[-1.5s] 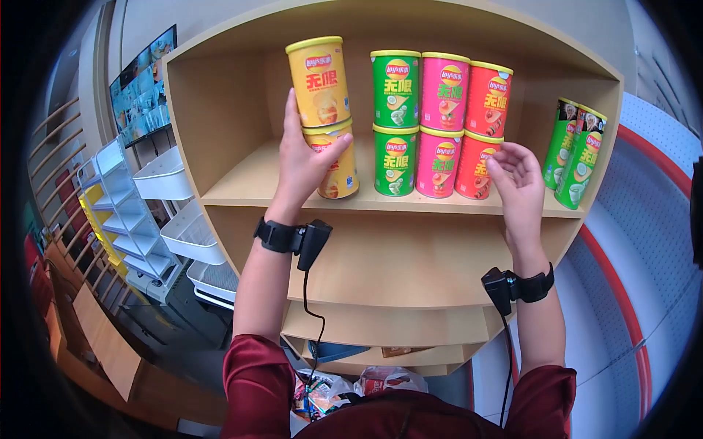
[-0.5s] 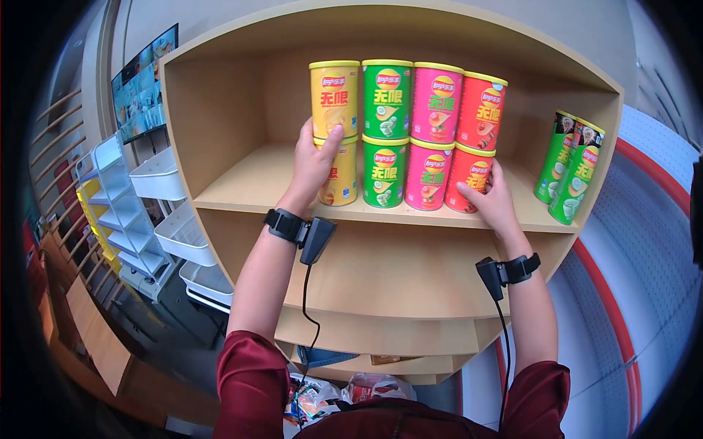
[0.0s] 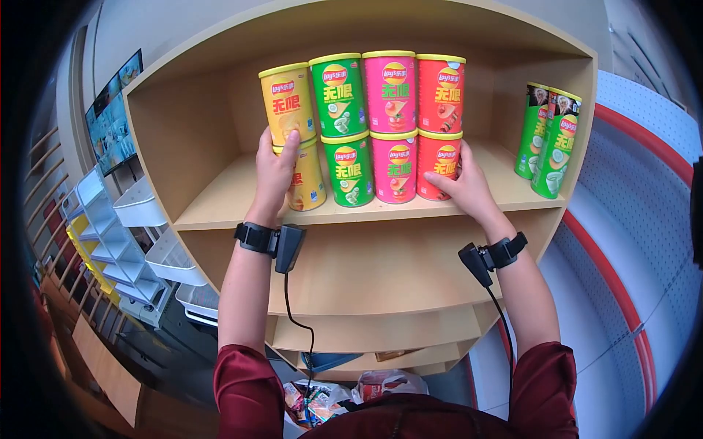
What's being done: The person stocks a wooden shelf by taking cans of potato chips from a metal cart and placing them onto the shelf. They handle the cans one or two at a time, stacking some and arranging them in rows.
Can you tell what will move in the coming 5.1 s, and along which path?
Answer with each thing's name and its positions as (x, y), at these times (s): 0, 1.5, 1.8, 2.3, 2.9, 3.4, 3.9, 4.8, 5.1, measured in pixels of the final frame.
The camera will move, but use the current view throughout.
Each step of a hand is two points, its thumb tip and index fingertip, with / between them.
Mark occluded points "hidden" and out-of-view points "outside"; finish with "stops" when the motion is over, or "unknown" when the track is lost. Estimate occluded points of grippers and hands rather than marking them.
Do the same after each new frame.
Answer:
stack of two yellow chip cans: (294, 139) (285, 141) (284, 142) (280, 144) (284, 142) stops
left hand: (296, 130)/(291, 124) (307, 153)/(266, 121) (303, 157)/(246, 129) (303, 166)/(250, 131) (292, 132)/(254, 117) (288, 132)/(268, 117) (289, 132)/(271, 118) (261, 138)/(264, 130) (267, 132)/(261, 124)
right hand: (427, 173)/(449, 138) (345, 219)/(356, 180) (346, 198)/(374, 157) (337, 188)/(378, 142) (337, 180)/(370, 127) (336, 181)/(365, 128) (337, 183)/(368, 129) (337, 183)/(374, 136) (332, 188)/(371, 139)

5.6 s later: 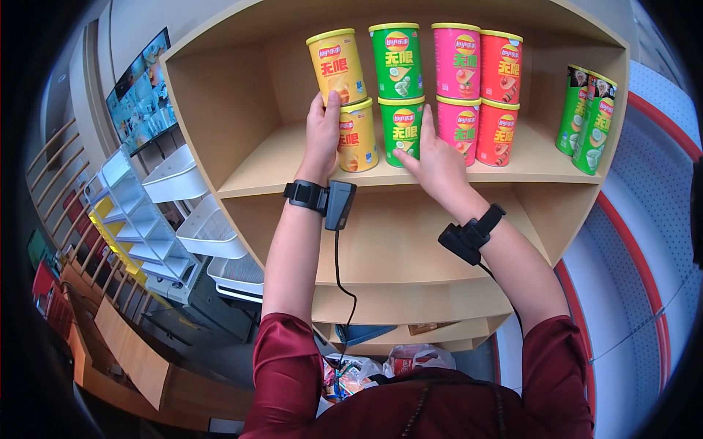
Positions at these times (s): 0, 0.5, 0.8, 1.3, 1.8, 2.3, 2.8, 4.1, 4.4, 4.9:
left hand: (334, 91)/(343, 89) (334, 91)/(341, 88) (334, 91)/(342, 88) (330, 98)/(323, 88) (453, 158)/(456, 127) (478, 148)/(456, 99) (471, 148)/(449, 101) (355, 311)/(353, 302) (355, 327)/(354, 320) (432, 347)/(437, 340)
right hand: (397, 154)/(433, 107) (394, 153)/(429, 106) (395, 154)/(429, 107) (412, 152)/(443, 113) (497, 139)/(533, 109) (493, 150)/(512, 116) (489, 149)/(498, 120) (556, 300)/(570, 287) (541, 375)/(553, 367) outside

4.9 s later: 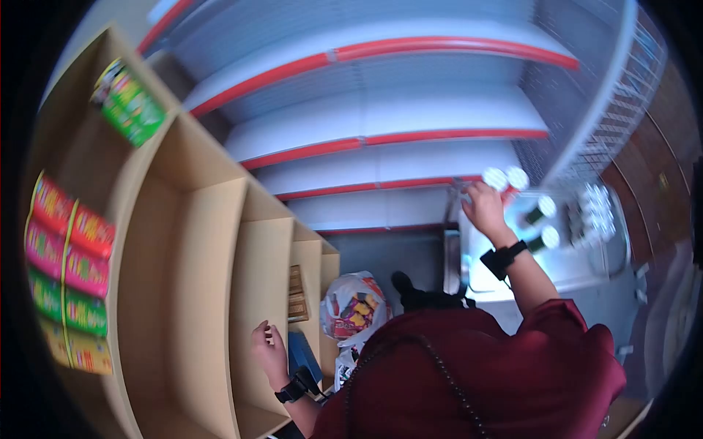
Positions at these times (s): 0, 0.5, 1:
left hand: (274, 327)/(268, 321) (295, 296)/(291, 290) (288, 332)/(283, 328)
right hand: (466, 202)/(466, 195) (531, 219)/(538, 202) (488, 192)/(497, 167)

